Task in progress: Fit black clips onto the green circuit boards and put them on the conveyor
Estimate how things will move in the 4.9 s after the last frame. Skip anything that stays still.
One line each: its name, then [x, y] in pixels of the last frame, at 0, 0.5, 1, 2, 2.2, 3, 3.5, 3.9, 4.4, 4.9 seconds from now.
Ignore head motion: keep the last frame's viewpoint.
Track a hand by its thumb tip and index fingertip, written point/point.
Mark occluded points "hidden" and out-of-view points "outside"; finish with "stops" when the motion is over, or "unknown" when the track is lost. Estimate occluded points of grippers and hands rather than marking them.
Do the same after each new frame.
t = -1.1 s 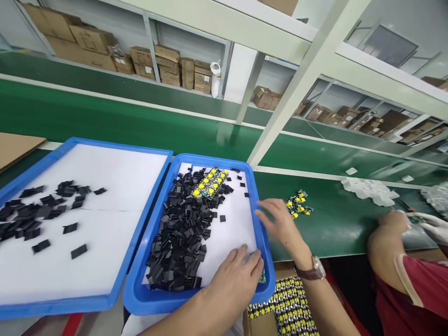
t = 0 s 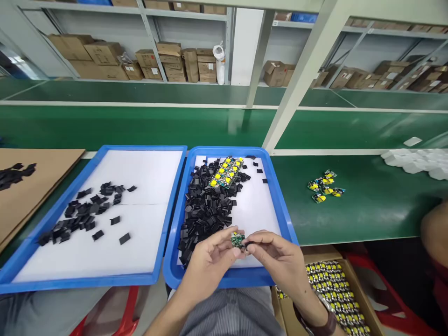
small green circuit board with yellow block: [238, 240] [235, 248] [232, 255] [233, 252] [235, 252] [239, 254] [237, 253] [238, 254] [238, 250] [230, 253]
black clip: [244, 247] [244, 249] [237, 252] [235, 253] [237, 253] [240, 254] [237, 254] [237, 256] [239, 251] [232, 254]
left hand: [240, 247]/[241, 229] [236, 258]/[238, 238] [234, 265]/[235, 249] [231, 263]/[237, 249] [232, 263]/[237, 248] [236, 265]/[240, 248] [234, 265]/[237, 251] [234, 265]/[241, 253] [234, 263]/[237, 243] [232, 262]/[234, 245]
right hand: [251, 246]/[248, 243] [249, 250]/[247, 247] [239, 257]/[237, 255] [239, 257]/[239, 260] [240, 255]/[239, 259] [244, 254]/[240, 256] [239, 255]/[240, 260] [240, 257]/[240, 260] [241, 264]/[236, 245] [235, 269]/[228, 256]

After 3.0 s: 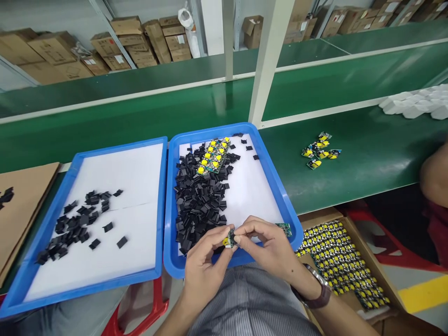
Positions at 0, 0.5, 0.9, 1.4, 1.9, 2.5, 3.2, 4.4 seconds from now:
small green circuit board with yellow block: [230, 240] [226, 239] [227, 239] [225, 236] [215, 243] [287, 187] [332, 153] [332, 153]
small green circuit board with yellow block: [284, 230] [284, 230] [284, 230] [284, 230] [284, 230] [284, 230] [280, 226] [211, 235]
black clip: [233, 238] [231, 239] [232, 241] [233, 236] [225, 240] [290, 184] hidden hidden
left hand: [233, 248]/[233, 233] [230, 249]/[230, 236] [230, 249]/[234, 238] [231, 247]/[229, 228] [228, 247]/[226, 231] [251, 237]/[250, 215] [268, 230]/[278, 223] [214, 241]/[216, 224]
right hand: [238, 237]/[235, 239] [233, 239]/[235, 243] [235, 240]/[235, 244] [236, 248]/[228, 231] [230, 253]/[220, 243] [295, 186]/[286, 188] [266, 164]/[264, 155] [240, 200]/[238, 202]

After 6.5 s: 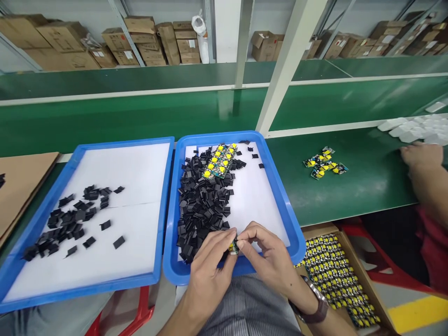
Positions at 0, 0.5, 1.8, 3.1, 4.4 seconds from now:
black clip: [237, 245] [237, 242] [234, 240] [235, 242] [226, 246]
left hand: [232, 250]/[240, 234] [235, 248]/[239, 232] [230, 249]/[238, 235] [230, 251]/[233, 236] [225, 251]/[227, 237]
right hand: [241, 243]/[238, 246] [242, 243]/[236, 242] [237, 243]/[236, 248] [241, 255]/[233, 242] [235, 256]/[226, 248]

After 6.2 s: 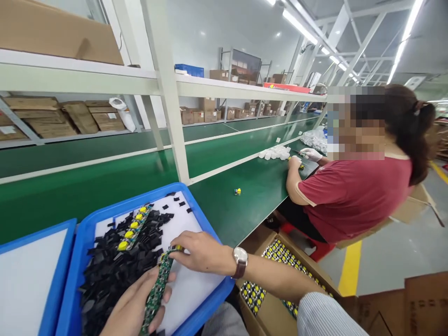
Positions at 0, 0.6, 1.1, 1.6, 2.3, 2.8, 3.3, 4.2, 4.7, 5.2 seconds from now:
strip of green circuit boards: [159, 287] [165, 286] [176, 289] [179, 302] hidden hidden hidden hidden hidden hidden
strip of green circuit boards: [133, 229] [133, 229] [133, 229] [133, 229] [133, 229] [140, 225] [149, 277] [164, 253] [162, 255] [165, 246]
left hand: [170, 271]/[168, 283] [169, 261]/[172, 266] [178, 267]/[183, 272] [176, 264]/[189, 272] [177, 268]/[184, 258] [143, 226]/[139, 222] [148, 265]/[162, 258] [167, 256]/[169, 255] [166, 259]/[169, 243] [168, 256]/[167, 249]
right hand: [171, 258]/[170, 249] [176, 265]/[171, 261] [175, 288]/[165, 277] [184, 309]/[167, 285] [197, 289]/[191, 260] [183, 289]/[180, 274] [183, 249]/[171, 229] [173, 250]/[166, 242] [167, 259]/[163, 239] [170, 242]/[168, 242]

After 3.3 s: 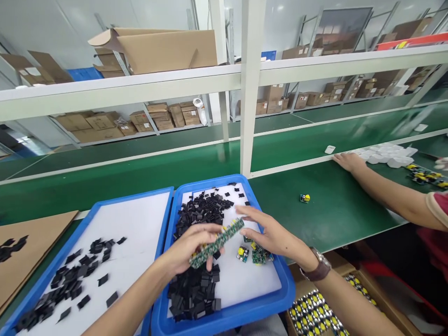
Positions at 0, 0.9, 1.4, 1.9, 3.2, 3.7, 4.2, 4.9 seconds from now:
strip of green circuit boards: [217, 243] [228, 228] [225, 229] [229, 223] hidden hidden hidden hidden
small green circuit board with yellow block: hidden hidden hidden hidden hidden hidden [238, 243] [207, 253]
left hand: [217, 233]/[225, 232] [229, 232]/[229, 230] [227, 233]/[229, 220] [230, 232]/[228, 225] unknown
right hand: [243, 232]/[235, 210] [234, 229]/[229, 219] [229, 234]/[226, 216] [232, 221]/[230, 220] unknown

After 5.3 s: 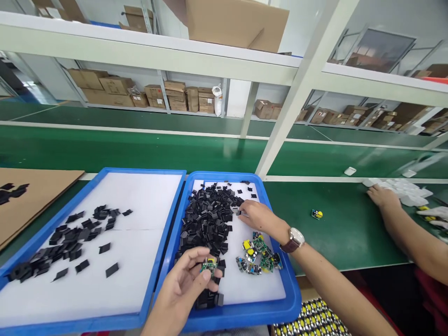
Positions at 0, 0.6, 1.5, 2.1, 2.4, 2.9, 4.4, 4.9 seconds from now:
small green circuit board with yellow block: [209, 266] [206, 288] [228, 274] [236, 283] [232, 288] [232, 296] [235, 300] [282, 247]
black clip: [238, 212] [226, 279] [247, 277] [243, 283] [239, 291] [236, 291] [238, 295] [283, 243]
left hand: [213, 268]/[212, 254] [222, 280]/[226, 291] [227, 281]/[227, 253] [236, 299]/[235, 269] [234, 307]/[233, 272] [235, 314]/[231, 287] [231, 312]/[238, 283] [244, 322]/[245, 287]
right hand: [240, 216]/[240, 217] [229, 282]/[222, 278] [251, 283]/[246, 275] [249, 288]/[244, 280] [247, 297]/[241, 292] [243, 299]/[237, 293] [243, 313]/[239, 295] [283, 250]/[283, 247]

